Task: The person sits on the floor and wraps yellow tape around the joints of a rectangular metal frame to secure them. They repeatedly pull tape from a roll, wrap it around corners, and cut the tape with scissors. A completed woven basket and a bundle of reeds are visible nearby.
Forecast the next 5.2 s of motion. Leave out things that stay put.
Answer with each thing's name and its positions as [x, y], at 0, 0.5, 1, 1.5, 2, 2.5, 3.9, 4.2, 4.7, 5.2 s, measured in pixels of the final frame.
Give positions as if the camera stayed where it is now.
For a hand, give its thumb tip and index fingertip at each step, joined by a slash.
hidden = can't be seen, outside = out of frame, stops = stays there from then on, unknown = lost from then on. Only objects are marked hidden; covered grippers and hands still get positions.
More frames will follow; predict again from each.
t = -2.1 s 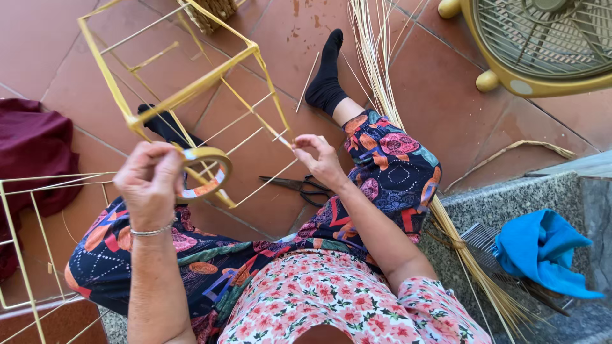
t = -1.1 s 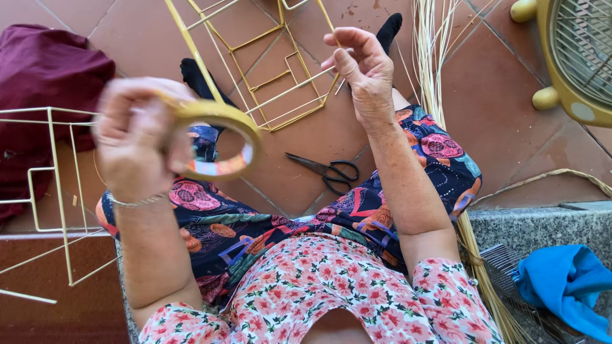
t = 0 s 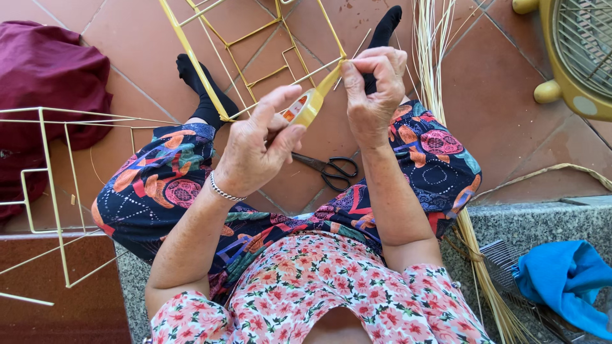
yellow tape roll: [300, 111] [302, 105] [199, 139] [184, 141] [170, 142] hidden [221, 134] [224, 136] [228, 151] [228, 159]
yellow rectangular box frame: [263, 46] [258, 45] [261, 59] [257, 59] [263, 61] [269, 92] [253, 68] stops
black scissors: [325, 168] [325, 168] [325, 168] [325, 168] [325, 168] [325, 168] [311, 176] [297, 169] [299, 159] [313, 170]
left hand: [300, 129]/[295, 85] [295, 124]/[290, 90] [227, 123]/[206, 118] [227, 118]/[235, 109] [240, 114]/[236, 105] [242, 117]/[235, 118] [234, 123]/[231, 121] [237, 123]/[232, 121] [233, 141]/[232, 141] [238, 155]/[236, 148]
right hand: [342, 63]/[352, 72] [342, 56]/[356, 40] [343, 55]/[356, 51] [339, 58]/[330, 54] [337, 57]/[337, 53] [319, 144]/[323, 141] [316, 200]/[304, 168] [295, 186]/[288, 156] [301, 179]/[302, 153] [316, 169]/[313, 159]

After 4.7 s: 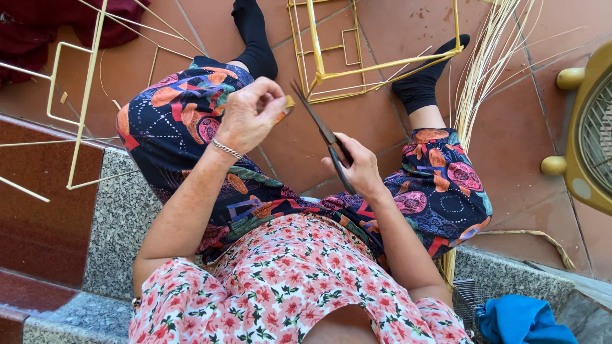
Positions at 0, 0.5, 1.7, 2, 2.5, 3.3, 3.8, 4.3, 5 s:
yellow tape roll: [273, 107] [275, 116] [263, 72] outside outside outside outside outside outside
yellow rectangular box frame: [368, 33] [368, 33] [368, 33] [368, 33] [368, 33] outside outside outside outside
black scissors: [331, 141] [326, 155] [336, 144] [336, 144] [336, 144] [336, 144] [336, 144] [335, 133] [330, 144]
left hand: [283, 98]/[280, 98] [287, 116]/[287, 107] [249, 74]/[269, 43] outside outside outside outside unknown
right hand: [326, 162]/[336, 136] [329, 155]/[329, 144] [367, 27]/[373, 34] outside outside outside unknown

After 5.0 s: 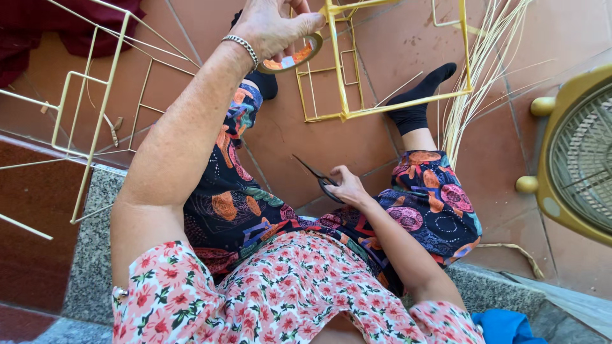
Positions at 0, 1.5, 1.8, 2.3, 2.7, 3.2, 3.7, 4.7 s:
yellow tape roll: [290, 52] [320, 53] hidden hidden hidden [272, 54] [309, 104] [339, 111]
yellow rectangular box frame: [382, 48] [382, 48] [382, 48] [374, 60] [369, 88] [347, 103] [334, 101] [342, 100]
black scissors: [323, 180] [377, 138] [327, 163] [314, 173] [307, 185] stops
left hand: [318, 23]/[304, 24] [329, 47]/[329, 46] [304, 84]/[304, 82] [325, 130]/[324, 126] [326, 131]/[325, 129] [265, 2]/[262, 12] [311, 70]/[311, 73] [344, 119]/[351, 87]
right hand: [327, 189]/[333, 175] [389, 149]/[368, 133] [323, 173]/[333, 159] [316, 191]/[320, 179] [361, 139]/[379, 126] [377, 150]/[383, 138] [376, 147]/[381, 132] [378, 88]/[384, 93]

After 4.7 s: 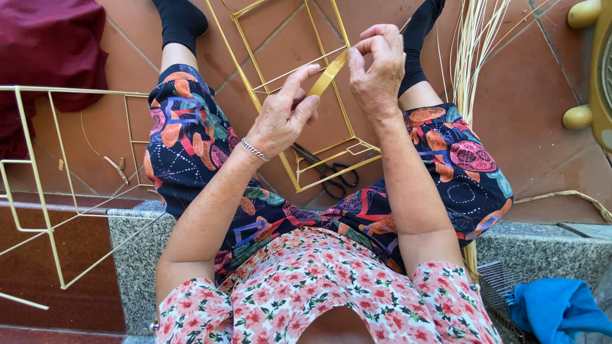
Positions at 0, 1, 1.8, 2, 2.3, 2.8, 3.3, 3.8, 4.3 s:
yellow tape roll: [311, 94] [229, 99] [206, 115] [206, 111] [210, 107] [218, 103] [236, 107] [253, 101] [306, 73]
yellow rectangular box frame: [301, 86] [305, 90] [301, 81] [300, 82] [300, 79] [290, 83] [290, 80] [286, 79] [275, 79]
left hand: [319, 100]/[316, 62] [261, 87]/[244, 90] [265, 89]/[254, 85] [262, 82]/[253, 82] [261, 80]/[257, 83] [239, 94]/[227, 73] [229, 86]/[233, 88] [232, 90]/[245, 103] [296, 67]/[305, 67]
right hand: [353, 48]/[361, 52] [354, 38]/[365, 38] [338, 47]/[338, 37] [340, 47]/[343, 44] [344, 49]/[346, 44] [325, 64]/[322, 29] [251, 91]/[255, 79] [268, 72]/[282, 70] [338, 54]/[345, 57]

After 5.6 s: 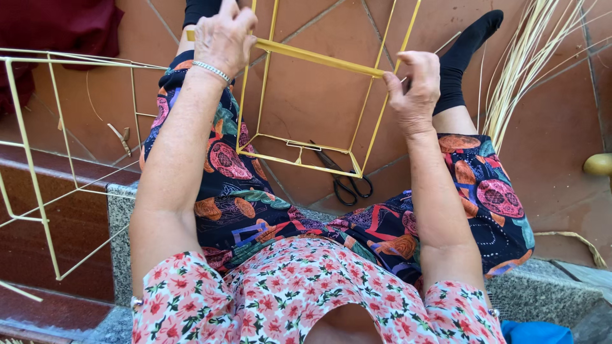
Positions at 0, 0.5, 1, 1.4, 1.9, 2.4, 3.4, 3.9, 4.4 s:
yellow tape roll: [194, 35] [202, 35] [232, 87] [232, 96] [263, 101] [275, 109] [343, 81] hidden hidden
yellow rectangular box frame: [318, 81] [316, 79] [345, 81] [345, 86] [342, 85] [349, 79] [349, 89] [347, 95] [353, 92]
left hand: [251, 40]/[245, 32] [260, 45]/[255, 43] [290, 77]/[281, 79] [292, 88]/[279, 85] [266, 89]/[258, 74] [278, 89]/[275, 90] [350, 70]/[350, 75] [308, 77]/[279, 68] [312, 81]/[304, 77]
right hand: [386, 75]/[400, 63] [375, 77]/[382, 79] [385, 58]/[391, 46] [318, 79]/[321, 71] [311, 76]/[314, 69] [275, 90]/[284, 84] [402, 60]/[405, 60] [400, 61]/[410, 57] [391, 74]/[402, 67]

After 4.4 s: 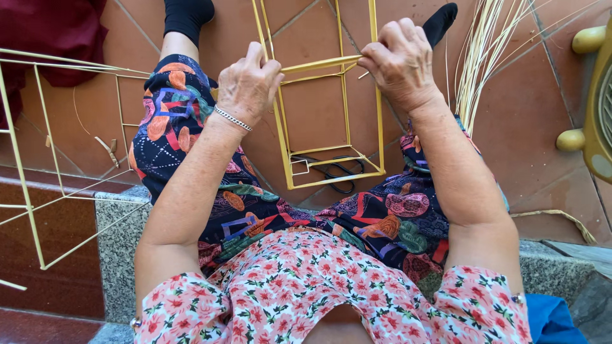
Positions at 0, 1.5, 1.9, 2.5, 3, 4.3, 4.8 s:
yellow tape roll: hidden [226, 95] [241, 86] [265, 71] [270, 64] [270, 64] hidden
yellow rectangular box frame: [323, 86] [323, 80] [325, 85] [325, 99] [331, 94] [334, 99] [336, 102]
left hand: [280, 78]/[271, 74] [279, 69]/[273, 71] [283, 62]/[273, 60] [266, 82]/[257, 67] [285, 115]/[294, 112] [296, 143]/[295, 147] [296, 134]/[304, 139]
right hand: [360, 64]/[370, 56] outside [387, 22]/[379, 28] [378, 83]/[372, 90] [383, 77]/[373, 83] [395, 103]/[383, 122] [398, 124]/[388, 123]

